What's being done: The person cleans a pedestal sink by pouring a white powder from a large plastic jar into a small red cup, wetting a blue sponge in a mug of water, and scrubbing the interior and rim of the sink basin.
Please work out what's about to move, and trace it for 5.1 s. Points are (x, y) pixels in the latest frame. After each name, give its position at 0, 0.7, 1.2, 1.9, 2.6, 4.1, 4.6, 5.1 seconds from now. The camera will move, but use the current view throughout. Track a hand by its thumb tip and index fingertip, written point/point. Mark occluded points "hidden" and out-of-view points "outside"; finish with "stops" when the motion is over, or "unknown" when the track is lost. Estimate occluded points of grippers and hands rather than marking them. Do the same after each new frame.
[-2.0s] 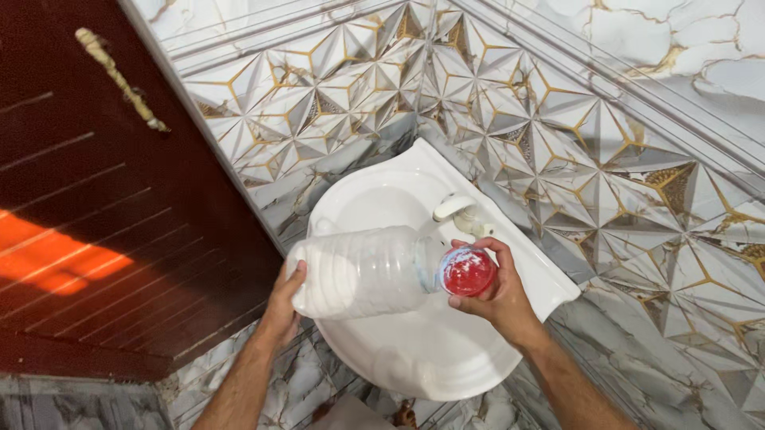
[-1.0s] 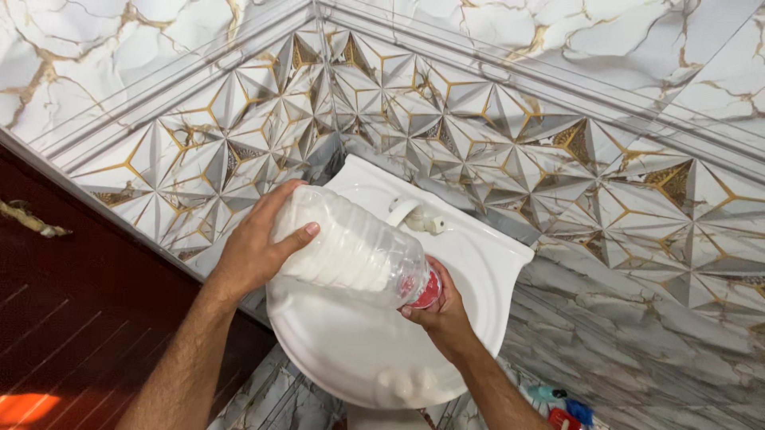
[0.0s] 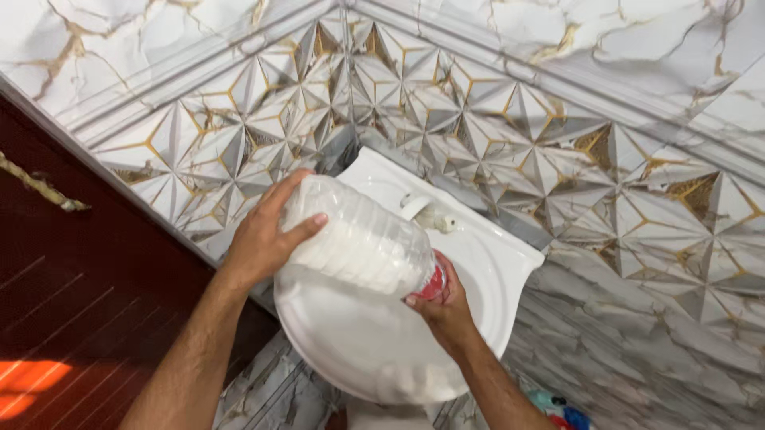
large clear plastic jar of white powder: (359, 238) (339, 259) (319, 273) (332, 262) (322, 262) (269, 214) (254, 213) (253, 214)
red cup-like jar lid: (432, 282) (433, 266) (525, 249) (523, 232) (480, 174) (383, 130) (376, 119) (363, 113)
left hand: (323, 220)/(305, 172) (279, 251)/(303, 254) (272, 285)/(300, 276) (286, 271)/(312, 262) (280, 278)/(305, 268) (223, 222)/(247, 217) (209, 224)/(236, 221) (215, 229)/(240, 226)
right hand: (409, 300)/(428, 251) (420, 288)/(443, 242) (502, 260)/(540, 232) (502, 245)/(540, 213) (462, 193)/(490, 154) (369, 152)/(391, 108) (359, 140)/(382, 101) (349, 133)/(373, 93)

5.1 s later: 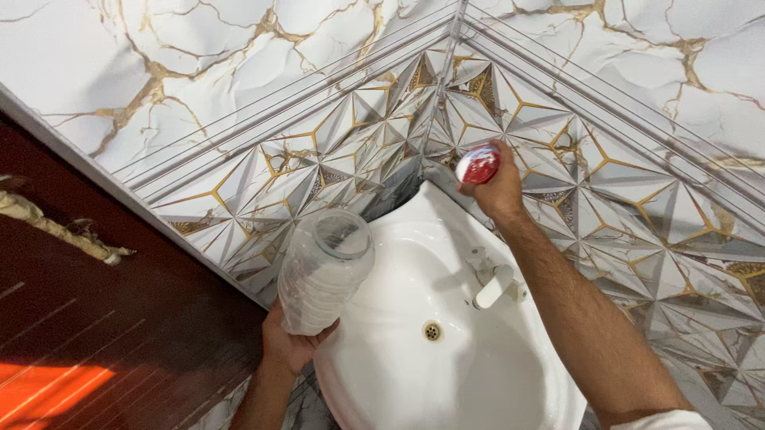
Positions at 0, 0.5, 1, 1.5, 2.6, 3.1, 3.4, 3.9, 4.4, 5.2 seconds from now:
large clear plastic jar of white powder: (325, 271) (320, 291) (312, 311) (284, 342) (276, 326) (249, 355) (245, 380) (257, 391) (300, 372) (382, 383)
red cup-like jar lid: (478, 165) (444, 173) (417, 204) (364, 239) (388, 260) (337, 312) (329, 327) (382, 359) (442, 395) (469, 412)
left hand: (281, 292)/(308, 283) (280, 320)/(302, 303) (271, 350)/(302, 328) (243, 387)/(275, 358) (228, 363)/(261, 341) (203, 398)/(241, 373) (199, 429)/(238, 398) outside/(248, 410) (242, 403)/(275, 377) (336, 374)/(326, 302)
right hand: (456, 188)/(494, 141) (430, 200)/(450, 149) (403, 237)/(417, 180) (357, 272)/(363, 210) (378, 287)/(395, 228) (335, 340)/(338, 276) (329, 356)/(327, 292) (377, 375)/(330, 360) (448, 414)/(440, 379) outside/(467, 374)

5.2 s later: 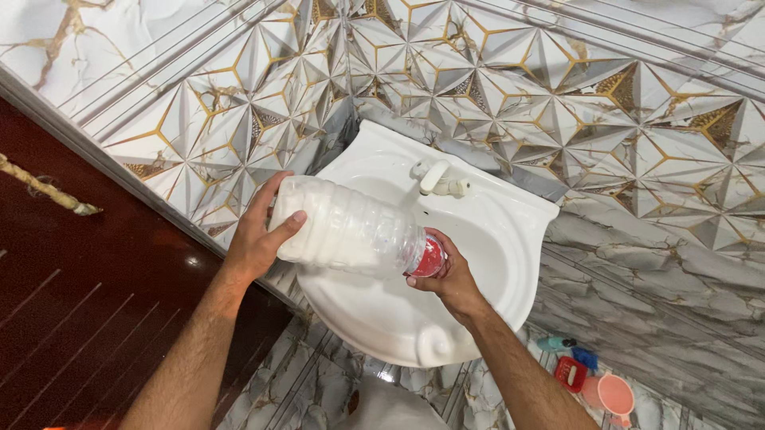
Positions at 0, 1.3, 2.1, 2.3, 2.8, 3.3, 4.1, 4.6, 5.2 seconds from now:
large clear plastic jar of white powder: (347, 228) (333, 233) (351, 265) (353, 268) (356, 274) (342, 274) (201, 353) (204, 346) (229, 322)
red cup-like jar lid: (427, 256) (425, 249) (413, 224) (411, 227) (413, 227) (401, 230) (306, 255) (317, 278) (367, 298)
left hand: (304, 217)/(288, 174) (275, 227)/(267, 201) (297, 280)/(322, 275) (299, 283)/(324, 276) (299, 287)/(325, 283) (286, 295)/(313, 286) (153, 412)/(195, 376) (159, 399)/(198, 365) (181, 361)/(220, 339)
right hand: (410, 283)/(422, 231) (414, 279)/(427, 224) (405, 263)/(408, 191) (406, 266)/(406, 193) (404, 267)/(409, 190) (395, 268)/(396, 202) (304, 287)/(302, 228) (318, 310)/(311, 253) (362, 331)/(364, 271)

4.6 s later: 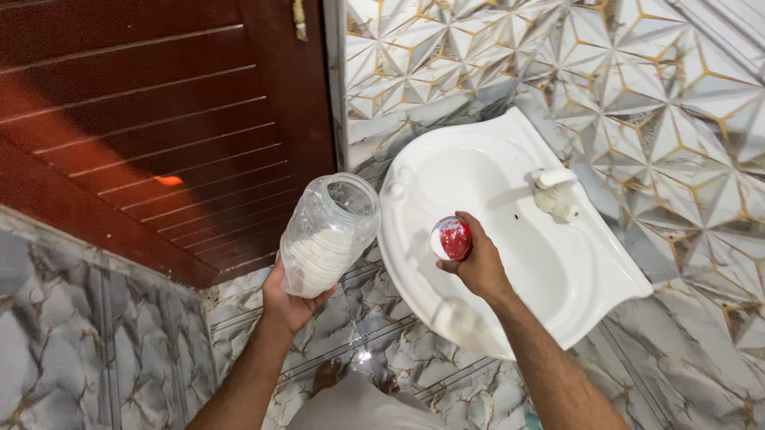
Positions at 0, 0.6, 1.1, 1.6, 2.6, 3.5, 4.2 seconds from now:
large clear plastic jar of white powder: (327, 235) (356, 229) (397, 236) (432, 247) (448, 259) (371, 266) (368, 230)
red cup-like jar lid: (451, 239) (486, 284) (538, 328) (603, 374) (652, 349) (568, 263) (611, 211)
left hand: (281, 253)/(314, 247) (310, 236)/(340, 238) (350, 232)/(376, 238) (387, 246)/(410, 251) (403, 267)/(424, 266) (326, 287)/(357, 277) (320, 238)/(349, 237)
right hand: (436, 266)/(457, 215) (465, 308)/(496, 260) (510, 345)/(555, 306) (571, 385)/(628, 354) (625, 362)/(684, 332) (539, 287)/(583, 239) (570, 231)/(632, 191)

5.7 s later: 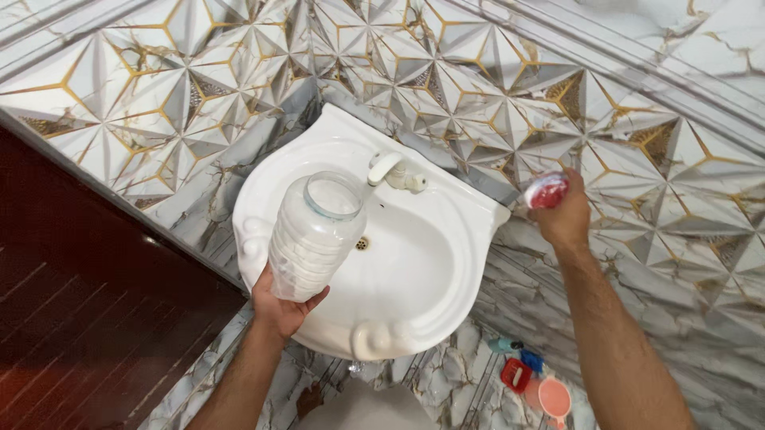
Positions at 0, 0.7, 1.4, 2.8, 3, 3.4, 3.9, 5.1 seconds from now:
large clear plastic jar of white powder: (316, 236) (290, 238) (263, 248) (238, 245) (263, 235) (296, 232) (320, 237) (431, 297)
red cup-like jar lid: (546, 191) (537, 188) (418, 143) (378, 109) (353, 123) hidden hidden (507, 323)
left hand: (271, 259)/(299, 250) (251, 266)/(279, 256) (214, 277)/(244, 263) (187, 275)/(220, 264) (209, 258)/(243, 253) (237, 248)/(273, 243) (255, 245)/(290, 248) (387, 254)/(405, 273)
right hand: (524, 216)/(560, 175) (516, 213)/(547, 166) (410, 179)/(416, 116) (370, 140)/(379, 81) (349, 161)/(351, 92) (336, 180)/(278, 155) (376, 210)/(327, 164) (481, 333)/(514, 274)

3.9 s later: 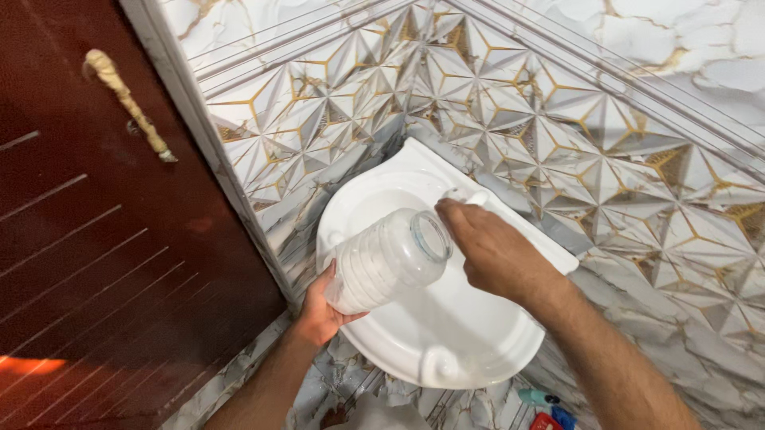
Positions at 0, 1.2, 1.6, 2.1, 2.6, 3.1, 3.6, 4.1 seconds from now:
large clear plastic jar of white powder: (386, 262) (511, 340) (544, 397) (661, 409) (728, 405) (731, 378) (678, 393) (556, 385)
red cup-like jar lid: hidden (620, 382) outside outside outside outside (728, 414) (568, 391)
left hand: (329, 261)/(353, 267) (458, 289)/(465, 309) (503, 329)/(502, 352) (587, 339)/(576, 354) (657, 345)/(633, 321) (668, 325)/(654, 319) (594, 336)/(577, 335) (534, 352)/(524, 351)
right hand: (475, 251)/(439, 203) (586, 385)/(617, 334) outside/(638, 415) outside outside outside (696, 409)/(738, 408) (555, 397)/(574, 383)

